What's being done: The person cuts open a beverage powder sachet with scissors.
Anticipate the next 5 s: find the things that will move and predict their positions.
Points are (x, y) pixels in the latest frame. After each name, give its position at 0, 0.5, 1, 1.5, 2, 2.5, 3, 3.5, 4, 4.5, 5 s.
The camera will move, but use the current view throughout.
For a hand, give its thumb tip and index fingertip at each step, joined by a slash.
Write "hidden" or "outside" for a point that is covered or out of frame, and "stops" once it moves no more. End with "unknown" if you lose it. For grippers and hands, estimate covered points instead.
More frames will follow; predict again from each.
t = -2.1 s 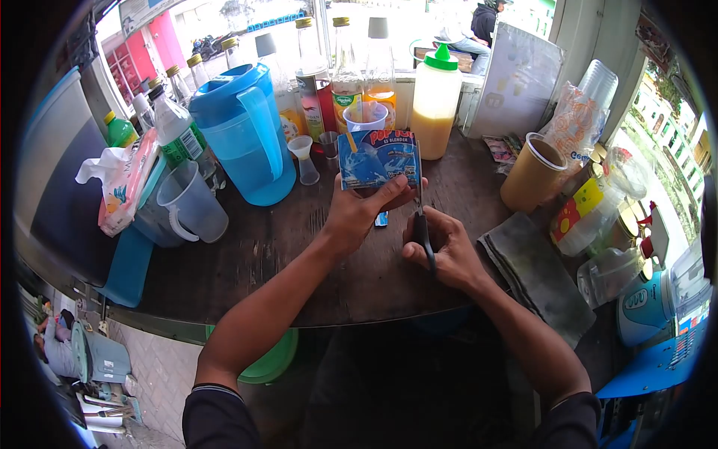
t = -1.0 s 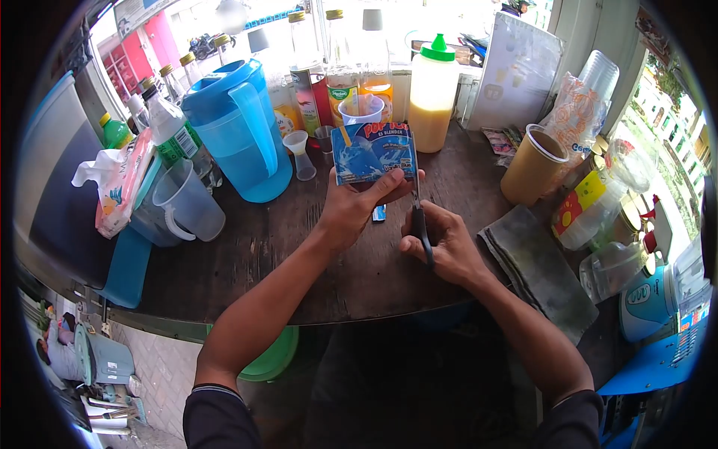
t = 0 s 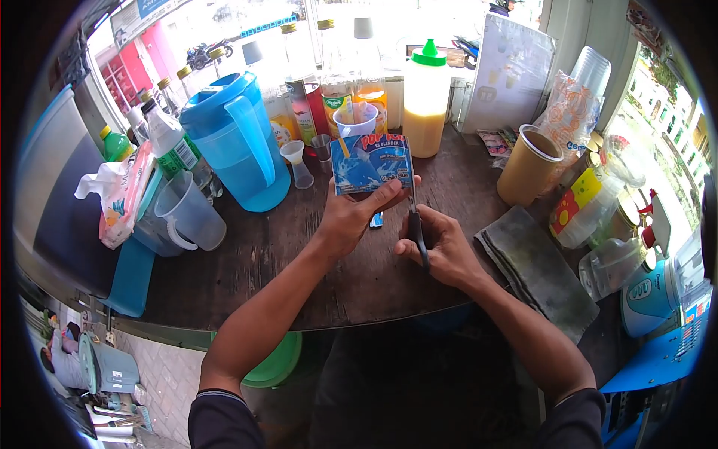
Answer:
blue Pop Ice powder sachet: (370, 163) (372, 166) (374, 168) (377, 170) (378, 172) (379, 174) (381, 175) (385, 179) (387, 180) (390, 183) (392, 185)
black-handled scissors: (415, 216) (416, 214) (417, 214) (417, 211) (419, 210) (420, 210) (421, 211) (424, 212) (425, 209) (427, 205) (430, 204)
left hand: (396, 183)/(396, 158) (398, 186)/(398, 158) (401, 190)/(400, 160) (404, 192)/(405, 165) (402, 196)/(398, 182) (403, 199)/(398, 180) (403, 204)/(398, 184) (405, 207)/(402, 188) (407, 210)/(403, 188) stops
right hand: (391, 247)/(411, 240) (390, 247)/(412, 240) (392, 247)/(408, 238) (393, 245)/(410, 236) (394, 241)/(410, 233) (395, 241)/(409, 232) (396, 241)/(403, 225) (399, 237)/(405, 223) (399, 237)/(403, 218) (401, 233)/(408, 221) (401, 235)/(406, 212)

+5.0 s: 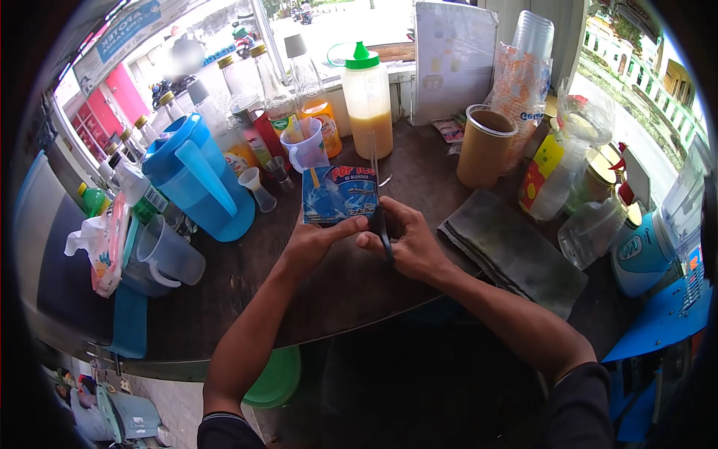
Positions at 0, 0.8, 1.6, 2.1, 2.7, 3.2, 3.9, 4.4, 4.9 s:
blue Pop Ice powder sachet: (340, 194) (342, 194) (340, 199) (343, 201) (349, 192) (356, 198) (314, 180) stops
black-handled scissors: (379, 207) (389, 198) (405, 189) (411, 187) (420, 184) (427, 182) (369, 215) (366, 222) (364, 223)
left hand: (361, 221)/(354, 195) (362, 220)/(356, 199) (352, 197)/(352, 198) (350, 199)/(351, 200) (346, 199)/(346, 197) (356, 217)/(355, 209) (326, 187)/(321, 177) (322, 186)/(323, 171) (323, 186)/(322, 169)
right hand: (355, 242)/(359, 218) (360, 228)/(364, 213) (367, 218)/(385, 202) (378, 211)/(393, 198) (384, 204)/(401, 195) (390, 198)/(406, 190) (353, 250)/(367, 243) (356, 263)/(365, 249) (354, 266)/(365, 253)

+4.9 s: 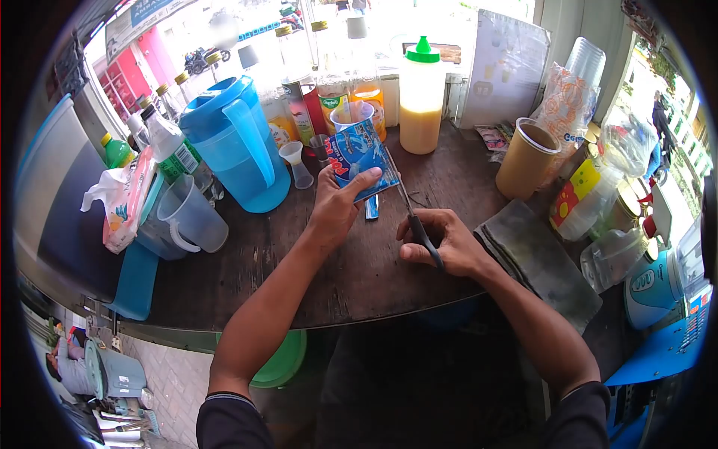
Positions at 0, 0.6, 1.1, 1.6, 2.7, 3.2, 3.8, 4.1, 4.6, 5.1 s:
blue Pop Ice powder sachet: (360, 161) (362, 160) (361, 158) (361, 160) (363, 162) (368, 166) (369, 168) (370, 171) stops
left hand: (374, 171)/(373, 153) (379, 172)/(378, 154) (380, 172)/(376, 158) (380, 172)/(375, 158) (384, 177)/(378, 160) (389, 182)/(382, 164) (391, 185)/(384, 167) (393, 188)/(387, 169) (383, 177)/(381, 165) (387, 179)/(384, 167)

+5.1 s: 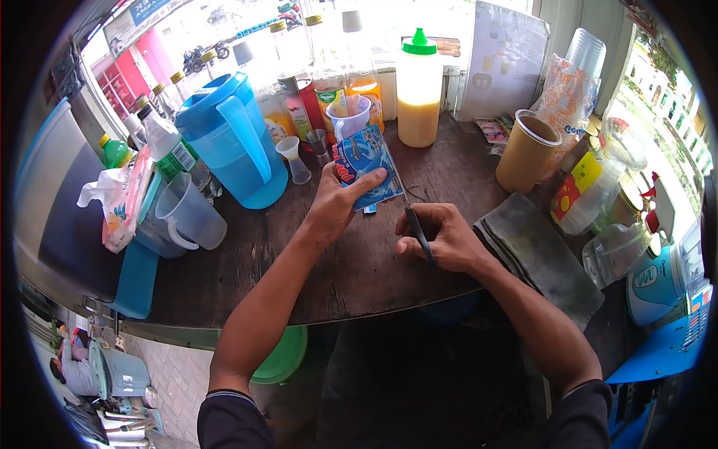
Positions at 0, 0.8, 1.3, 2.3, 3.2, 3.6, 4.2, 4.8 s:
blue Pop Ice powder sachet: (367, 167) (373, 173) (375, 177) (378, 180) (381, 185) stops
left hand: (383, 172)/(381, 160) (389, 180)/(387, 170) (391, 182)/(388, 172) (396, 188)/(392, 175) (399, 193)/(389, 170) (400, 194)/(389, 167) (403, 196)/(391, 169) (401, 197)/(394, 175)

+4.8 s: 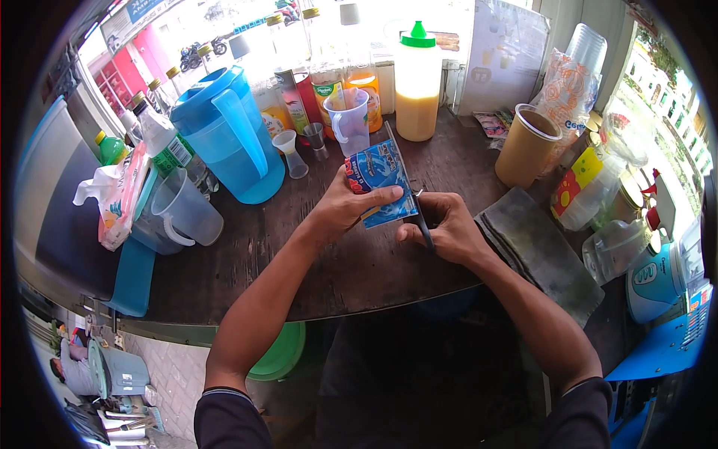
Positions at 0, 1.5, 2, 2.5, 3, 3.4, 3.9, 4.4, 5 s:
blue Pop Ice powder sachet: (380, 183) (385, 191) (370, 173) (375, 173) (355, 157) (355, 154) (356, 156) (356, 156) (394, 200)
black-handled scissors: (416, 203) (416, 197) (431, 186) (446, 172) (414, 198) (411, 201) (410, 200) (409, 196) (450, 178)
left hand: (400, 191)/(392, 168) (404, 203)/(397, 179) (389, 177)/(373, 158) (402, 198)/(391, 174) (384, 161)/(385, 151) (385, 160)/(388, 154) (389, 163)/(385, 154) (387, 163)/(389, 153) (405, 240)/(409, 214)
right hand: (393, 237)/(400, 224) (394, 239)/(399, 219) (399, 215)/(407, 210) (412, 201)/(420, 194) (392, 234)/(407, 224) (387, 245)/(405, 230) (387, 240)/(410, 232) (387, 242)/(411, 231) (416, 191)/(426, 177)

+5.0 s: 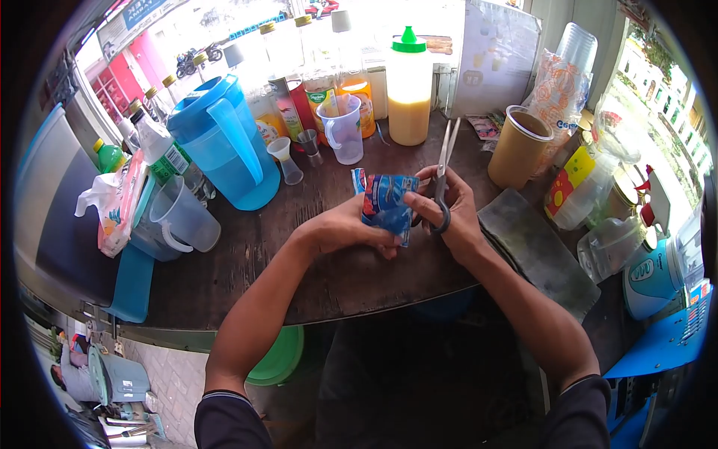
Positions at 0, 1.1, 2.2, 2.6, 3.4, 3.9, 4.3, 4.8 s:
blue Pop Ice powder sachet: (387, 204) (368, 163) (364, 165) (363, 164) (367, 166) (366, 166) (364, 166) (353, 147)
black-handled scissors: (441, 182) (414, 194) stops
left hand: (398, 243)/(402, 218) (370, 163)/(376, 146) (368, 164)/(368, 147) (367, 164)/(370, 147) (371, 168)/(366, 149) (369, 166)/(368, 151) (367, 165)/(362, 151) (355, 151)/(355, 147)
right hand: (408, 195)/(418, 181) (389, 225)/(398, 214) (387, 224)/(400, 218) (385, 226)/(401, 219) (394, 222)/(403, 217) (395, 218)/(403, 218) (392, 219)/(405, 220) (391, 218)/(400, 212)

